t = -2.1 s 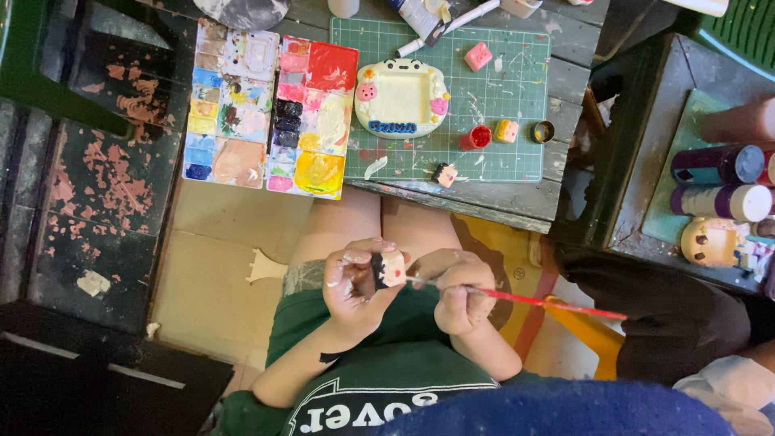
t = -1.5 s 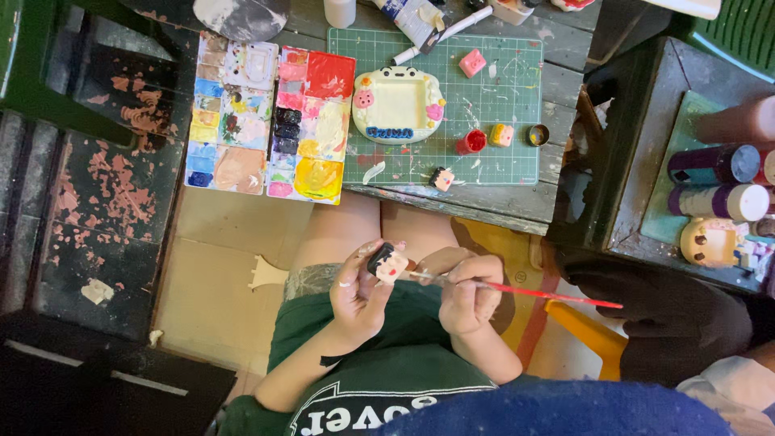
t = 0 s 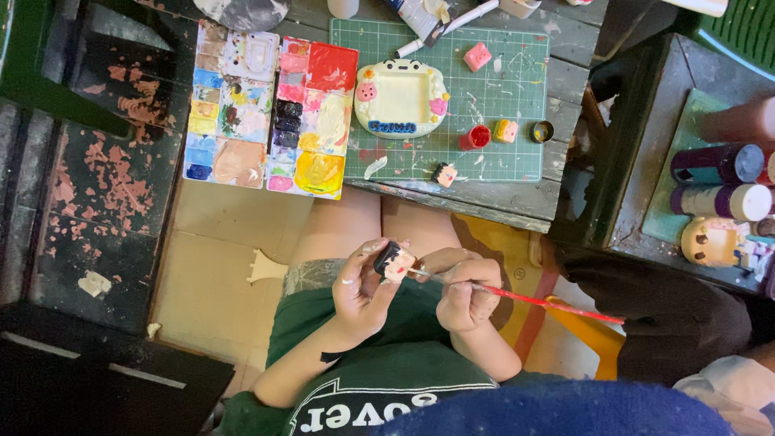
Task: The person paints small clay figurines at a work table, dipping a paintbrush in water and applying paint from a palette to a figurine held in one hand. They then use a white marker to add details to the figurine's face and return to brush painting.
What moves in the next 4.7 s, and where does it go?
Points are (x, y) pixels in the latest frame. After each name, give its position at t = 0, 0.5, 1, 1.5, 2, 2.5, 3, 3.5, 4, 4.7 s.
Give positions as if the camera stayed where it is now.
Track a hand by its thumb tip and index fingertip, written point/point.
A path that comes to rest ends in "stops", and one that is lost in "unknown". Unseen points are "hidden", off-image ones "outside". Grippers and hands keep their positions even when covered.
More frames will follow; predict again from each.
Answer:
black-haired clay head figurine: (394, 262) (394, 260) (396, 262) (394, 262) (393, 258) (380, 243) (377, 246) (376, 245) (376, 248) (382, 252)
red paintbrush: (517, 296) (517, 294) (516, 298) (518, 293) (524, 288) (535, 282) (486, 303) (487, 296) (500, 286) (499, 244)
left hand: (396, 279)/(383, 242) (396, 278)/(382, 242) (399, 277)/(382, 247) (400, 277)/(381, 246) (395, 277)/(382, 240) (372, 262)/(387, 227) (356, 254)/(395, 235) (355, 252)/(392, 236) (354, 252)/(391, 238) (383, 262)/(374, 233)
right hand: (458, 280)/(454, 273) (455, 281)/(452, 276) (451, 280)/(448, 278) (459, 277)/(454, 272) (469, 273)/(463, 266) (492, 266)/(492, 254) (427, 274)/(440, 270) (429, 270)/(435, 268) (451, 267)/(458, 263) (458, 242)/(469, 243)

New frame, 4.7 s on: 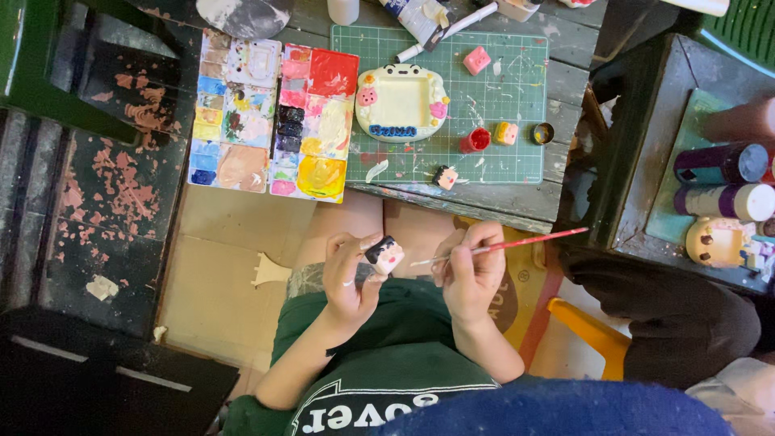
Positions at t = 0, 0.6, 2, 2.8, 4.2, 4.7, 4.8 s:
red paintbrush: (500, 246) (503, 314) (506, 258) (511, 251) (487, 289) (472, 296) (472, 296)
left hand: (385, 264)/(376, 236) (404, 259)/(381, 228) (409, 259)/(386, 230) (405, 258)/(385, 230) (363, 249)/(396, 235) stops
right hand: (460, 244)/(470, 245) (442, 278)/(466, 273) (444, 252)/(461, 245) (461, 241)/(474, 237) (435, 269)/(450, 263) (418, 272)/(433, 265) (417, 271)/(433, 264)

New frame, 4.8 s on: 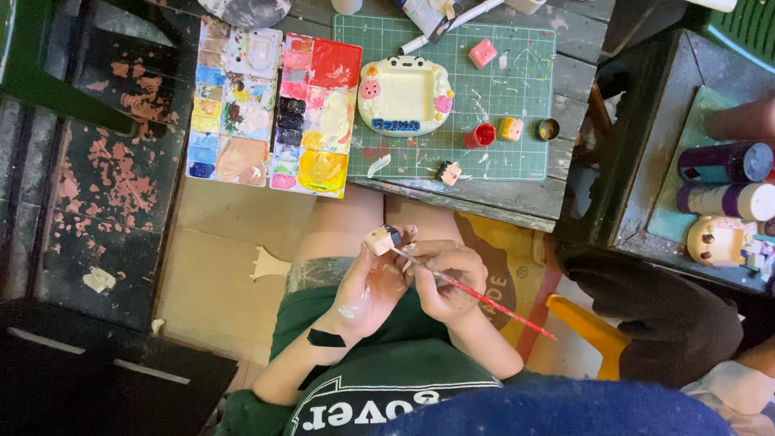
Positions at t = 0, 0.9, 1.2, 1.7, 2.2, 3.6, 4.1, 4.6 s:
black-haired clay head figurine: (383, 240) (397, 210) (484, 98) (501, 94) (540, 80) stops
black-haired clay head figurine: (448, 172) (448, 172) (448, 172) (448, 172) (448, 172) (417, 196) (359, 194) (370, 223)
red paintbrush: (473, 293) (569, 263) (573, 247) (530, 238) (537, 240) (548, 255) (665, 82) hidden
left hand: (362, 245)/(395, 232) (374, 216)/(386, 192) (458, 119)/(456, 89) (480, 109)/(486, 84) (377, 165)/(375, 154) (407, 209)/(404, 194) (362, 210)/(330, 182) (372, 237)/(364, 211)
right hand: (419, 267)/(435, 261) (537, 229)/(549, 230) (553, 208)/(560, 210) (501, 208)/(510, 207) (507, 210)/(518, 209) (524, 214)/(536, 216) (603, 13)/(609, 12) outside

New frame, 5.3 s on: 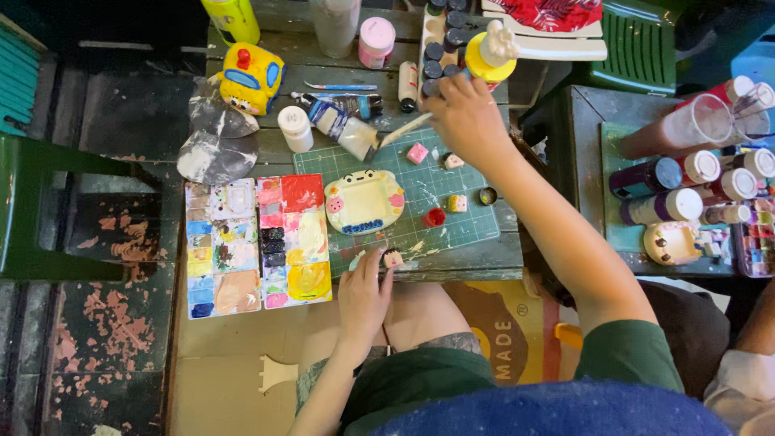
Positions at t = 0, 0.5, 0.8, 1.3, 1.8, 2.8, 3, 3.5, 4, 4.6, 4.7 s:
black-haired clay head figurine: (392, 258) (388, 251) (388, 251) (388, 251) (388, 251) (405, 275) (408, 277) (413, 280) stops
white marker pen: (409, 127) (443, 234) (464, 283) (578, 304) (482, 291) (483, 283) (481, 281) (476, 300) stops
white marker cap: hidden hidden hidden hidden hidden (385, 287) (383, 292) (397, 307) (402, 313) stops
left hand: (390, 269)/(378, 249) (375, 275)/(356, 243) (404, 287)/(412, 280) (352, 312)/(395, 253) (443, 335)/(432, 334) (415, 288)/(388, 280) (416, 293)/(387, 284) (419, 297)/(397, 294) (420, 300)/(399, 301) stops
right hand: (433, 126)/(428, 111) (470, 237)/(465, 220) (461, 267)/(466, 268) (494, 286)/(477, 304) (454, 299)/(457, 310) (439, 258)/(443, 268) (438, 258)/(442, 269) (437, 278)/(437, 290) stops

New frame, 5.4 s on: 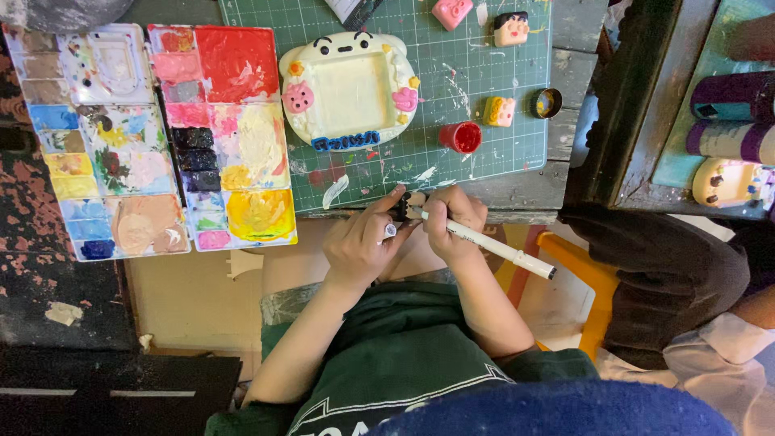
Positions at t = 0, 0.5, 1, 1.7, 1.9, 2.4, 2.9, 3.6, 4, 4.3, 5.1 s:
black-haired clay head figurine: (413, 205) (413, 206) (413, 205) (413, 206) (412, 206) (412, 206) (410, 209) (403, 186) stops
white marker pen: (487, 243) (489, 244) (489, 247) (487, 247) (487, 247) (486, 246) (492, 251) (485, 234) (492, 225) (493, 226) (487, 227)
white marker cap: (390, 230) (391, 230) (390, 231) (390, 232) (391, 232) (389, 232) (381, 236) (371, 203) (369, 199) (371, 202) (376, 206)
left hand: (412, 215)/(385, 219) (415, 215)/(385, 222) (414, 216)/(385, 223) (413, 214)/(385, 223) (413, 214)/(385, 221) (413, 215)/(385, 222) (415, 219)/(381, 224) (404, 206)/(377, 192) (406, 202)/(374, 188) (405, 201)/(372, 195) (407, 205)/(379, 192)
right hand: (435, 195)/(431, 207) (435, 198)/(433, 209) (438, 198)/(435, 208) (437, 196)/(433, 206) (435, 198)/(431, 207) (434, 199)/(432, 208) (444, 199)/(443, 206) (441, 184)/(450, 184) (450, 176)/(456, 178) (447, 177)/(448, 181) (429, 179)/(432, 191)

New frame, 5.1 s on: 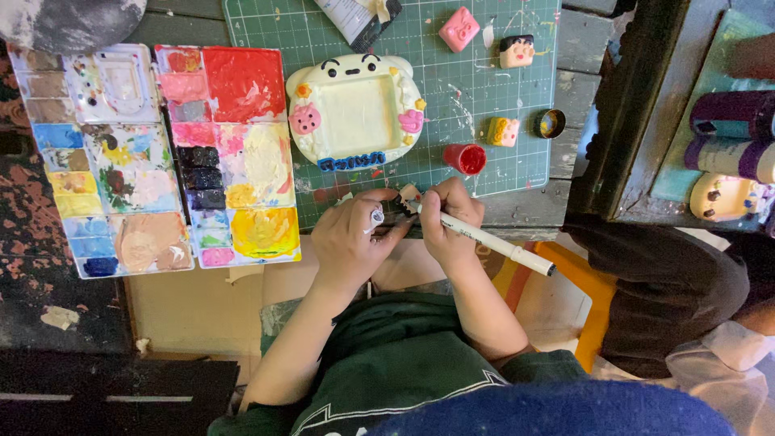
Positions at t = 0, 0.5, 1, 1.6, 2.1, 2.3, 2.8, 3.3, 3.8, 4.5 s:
white marker pen: (487, 239) (487, 236) (488, 236) (487, 235) (489, 233) (508, 233) (491, 235) (484, 241) stops
right hand: (430, 190)/(433, 201) (430, 188)/(433, 200) (430, 188)/(433, 200) (430, 187)/(431, 200) (434, 186)/(434, 199) (462, 186)/(457, 196) (432, 194)/(437, 196) (427, 192)/(427, 203) stops

